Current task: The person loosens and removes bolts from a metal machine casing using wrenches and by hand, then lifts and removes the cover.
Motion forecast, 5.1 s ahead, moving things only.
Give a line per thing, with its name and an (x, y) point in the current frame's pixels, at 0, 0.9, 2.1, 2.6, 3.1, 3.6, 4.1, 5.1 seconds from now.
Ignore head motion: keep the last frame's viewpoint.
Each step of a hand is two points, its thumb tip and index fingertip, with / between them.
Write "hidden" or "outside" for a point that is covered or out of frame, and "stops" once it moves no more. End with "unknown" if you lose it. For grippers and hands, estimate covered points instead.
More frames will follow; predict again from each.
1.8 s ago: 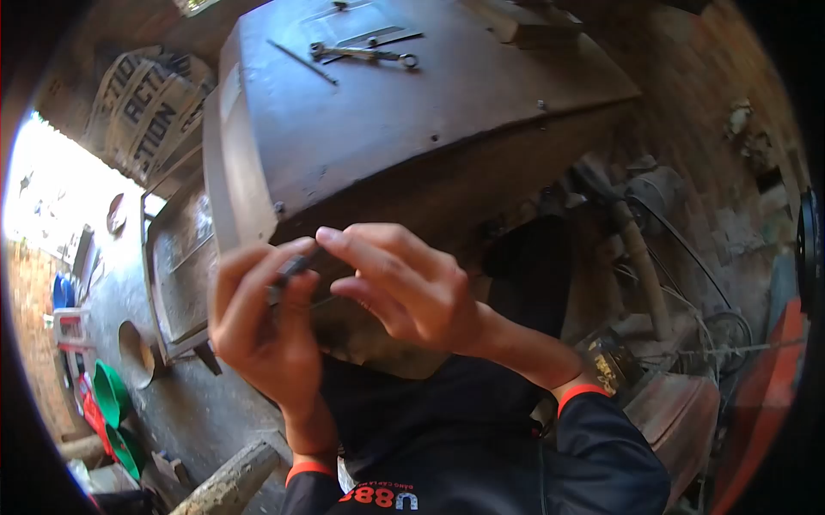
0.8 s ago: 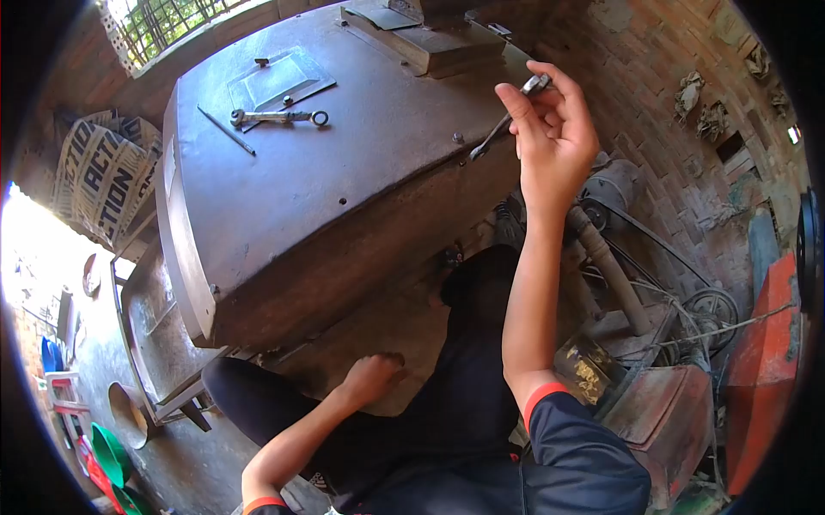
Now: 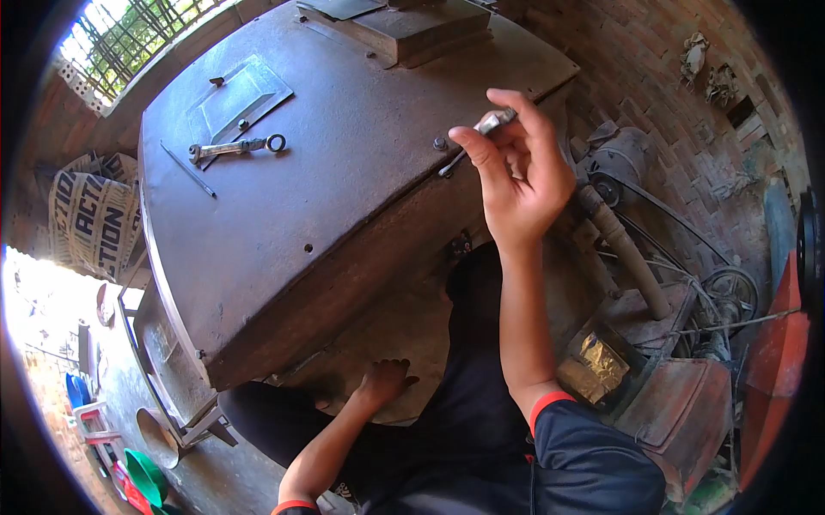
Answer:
silver open-end wrench: (472, 144) (493, 141) (418, 218) (507, 148) (430, 206) (457, 182) (488, 156) (423, 209)
left hand: (416, 380)/(405, 365) (416, 381)/(404, 364) (418, 349)/(416, 338) (439, 342)/(437, 329) (414, 335)/(406, 312) (411, 343)/(406, 322) (419, 354)/(420, 342) (420, 360)/(420, 349)
right hand: (452, 130)/(488, 93) (503, 109)/(526, 99) (382, 267)/(381, 239) (529, 119)/(538, 113) (404, 245)/(412, 230) (358, 255)/(387, 213) (549, 123)/(533, 136) (401, 220)/(409, 197)

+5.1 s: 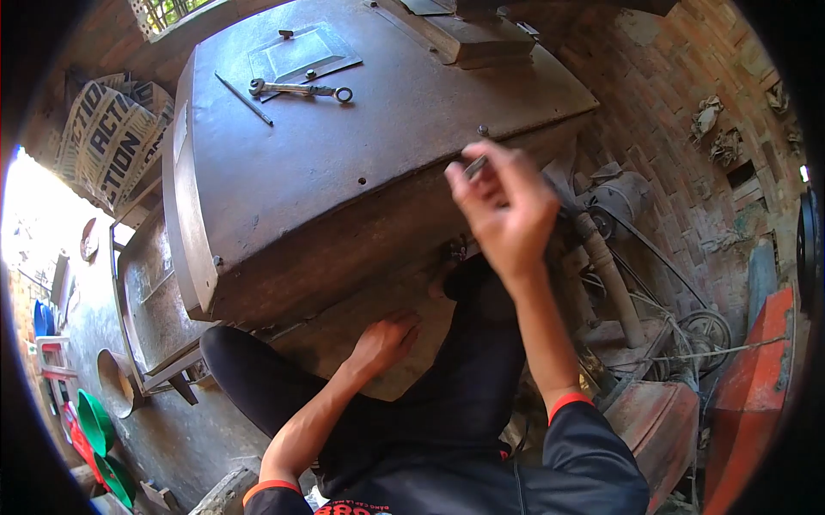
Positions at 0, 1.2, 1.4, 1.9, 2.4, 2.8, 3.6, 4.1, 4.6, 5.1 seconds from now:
silver open-end wrench: (476, 165) (475, 178) (453, 190) (486, 137) (515, 146) (474, 175) (487, 118) (520, 147) (476, 177) (460, 180)
left hand: (415, 331)/(416, 322) (411, 337)/(413, 327) (410, 335)/(412, 325) (413, 335)/(415, 325) (416, 337)/(419, 326) (412, 336)/(414, 326) (415, 336)/(417, 327) (415, 337)/(416, 328) (433, 275)/(434, 260) (432, 215)/(428, 207)
right hand: (455, 170)/(468, 152) (473, 184)/(466, 186) (414, 218)/(436, 206) (480, 103)/(501, 100) (539, 136)/(535, 144) (464, 195)/(467, 191) (459, 119)/(481, 107) (552, 132)/(554, 135) (482, 182)/(468, 190) (449, 215)/(440, 213)

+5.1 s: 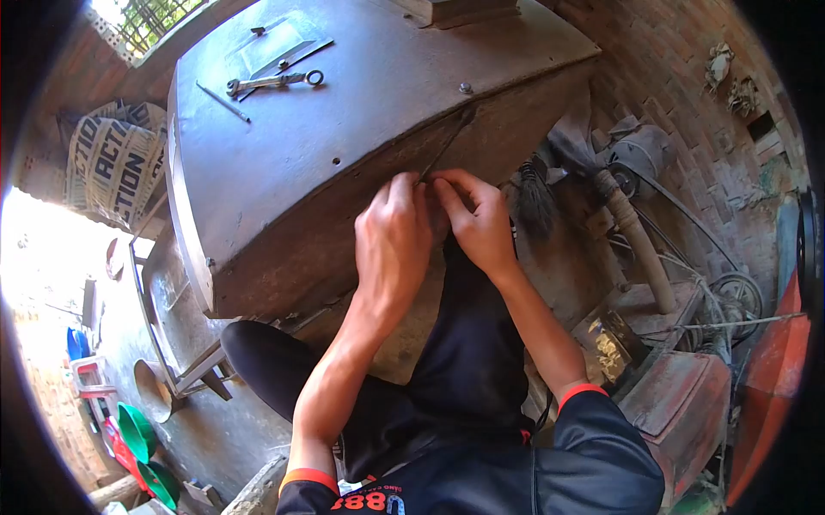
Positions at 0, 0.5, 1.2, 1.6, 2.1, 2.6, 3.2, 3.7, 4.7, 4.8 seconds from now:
silver open-end wrench: (446, 144) (483, 72) (475, 107) (500, 107) (457, 152) (445, 130) (521, 81) (501, 89) (505, 81) (505, 81)
left hand: (418, 187)/(414, 177) (510, 74)/(497, 67) (540, 95)/(543, 65) (494, 163)/(483, 150) (461, 171)/(445, 165) (437, 146)/(419, 150) (515, 94)/(516, 85) (466, 179)/(457, 169) (481, 201)/(472, 192) (476, 203)/(467, 194)
right hand: (440, 183)/(432, 182) (495, 169)/(484, 165) (556, 74)/(554, 59) (537, 101)/(530, 100) (455, 192)/(449, 191) (459, 182)/(463, 178) (534, 84)/(539, 65) (526, 71)/(518, 64) (541, 60)/(536, 47) (542, 61)/(537, 49)

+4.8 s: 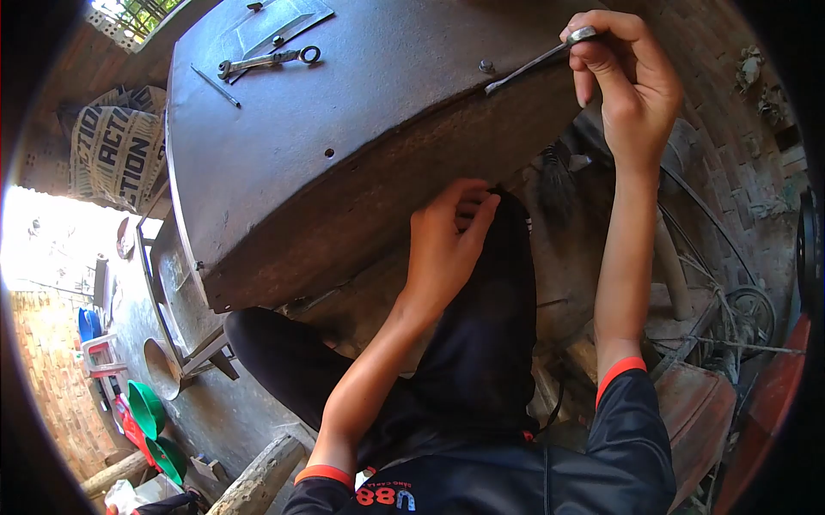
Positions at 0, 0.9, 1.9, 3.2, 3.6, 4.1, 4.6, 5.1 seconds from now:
silver open-end wrench: (536, 61) (534, 95) (498, 104) (487, 107) (454, 124) (439, 132) (443, 108) (434, 80)
left hand: (494, 200)/(485, 188) (518, 181)/(503, 162) (516, 152)/(493, 133) (492, 100)/(478, 147) (420, 189)/(406, 184) (399, 183)/(379, 156) (388, 136)/(374, 123) (420, 92)/(416, 75)
right hand: (583, 40)/(577, 25) (564, 82)/(578, 65) (531, 114)/(528, 112) (482, 145)/(493, 136) (426, 151)/(441, 149) (431, 139)/(429, 158) (430, 107)/(425, 124) (470, 94)/(445, 38)

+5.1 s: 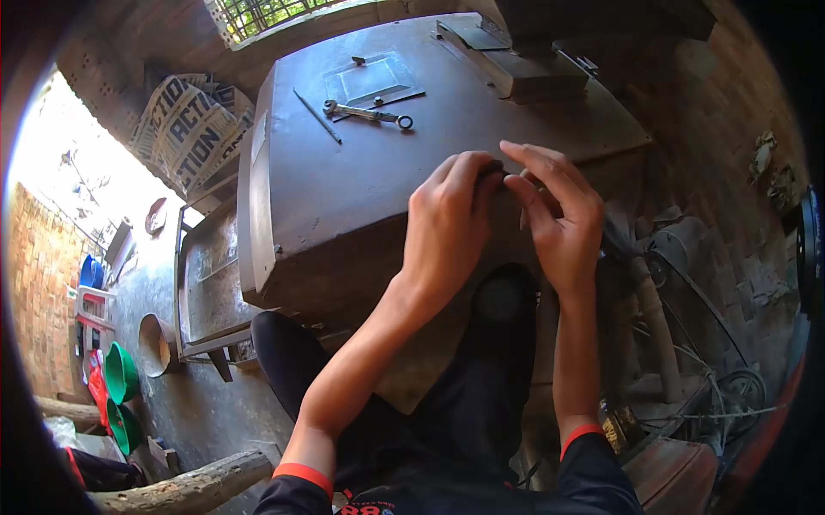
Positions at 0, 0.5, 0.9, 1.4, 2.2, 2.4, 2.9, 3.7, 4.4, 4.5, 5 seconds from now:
silver open-end wrench: (496, 169) (532, 150) (562, 163) (557, 189) (511, 207) (504, 208) (477, 197) (551, 184) (503, 209) (501, 207) (512, 184)
left hand: (487, 175)/(487, 164) (523, 173)/(500, 137) (541, 226)/(528, 214) (532, 234)/(516, 221) (485, 251)/(487, 233) (476, 245)/(474, 233) (480, 200)/(477, 185) (542, 223)/(537, 214) (483, 229)/(468, 240) (477, 226)/(466, 231) (489, 177)/(476, 179)
right hand: (516, 181)/(509, 147) (543, 120)/(540, 112) (593, 144)/(590, 131) (576, 190)/(577, 182) (500, 241)/(493, 229) (491, 244)/(484, 233) (478, 203)/(469, 174) (593, 183)/(585, 178) (491, 255)/(484, 245) (501, 247)/(492, 236) (534, 224)/(528, 210)

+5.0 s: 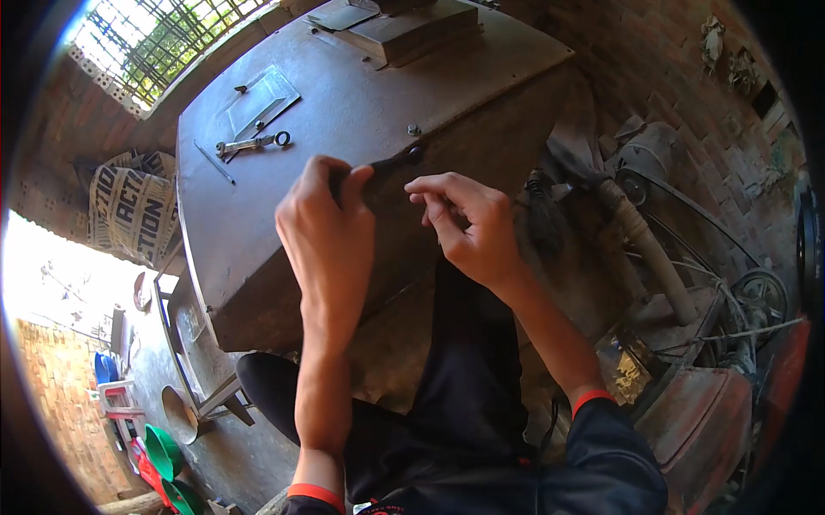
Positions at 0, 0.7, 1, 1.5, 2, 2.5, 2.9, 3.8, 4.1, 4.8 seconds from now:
silver open-end wrench: (385, 166) (446, 83) (460, 127) (461, 136) (457, 136) (457, 149) (436, 171) (590, 106) (589, 38) (582, 39)
left hand: (355, 170)/(341, 177) (450, 108)/(438, 84) (470, 220)/(455, 191) (452, 204)/(436, 188) (446, 192)/(433, 177) (434, 202)/(419, 186) (446, 192)/(427, 179) (524, 241)/(519, 211) (434, 316)/(433, 300) (409, 341)/(410, 331)
right hand: (432, 200)/(417, 187) (455, 65)/(450, 67) (501, 94)/(497, 101) (496, 116)/(488, 124) (473, 146)/(484, 138) (465, 162)/(471, 159) (440, 201)/(445, 198) (613, 82)/(616, 71) (588, 20)/(595, 7) (576, 20)/(585, 10)

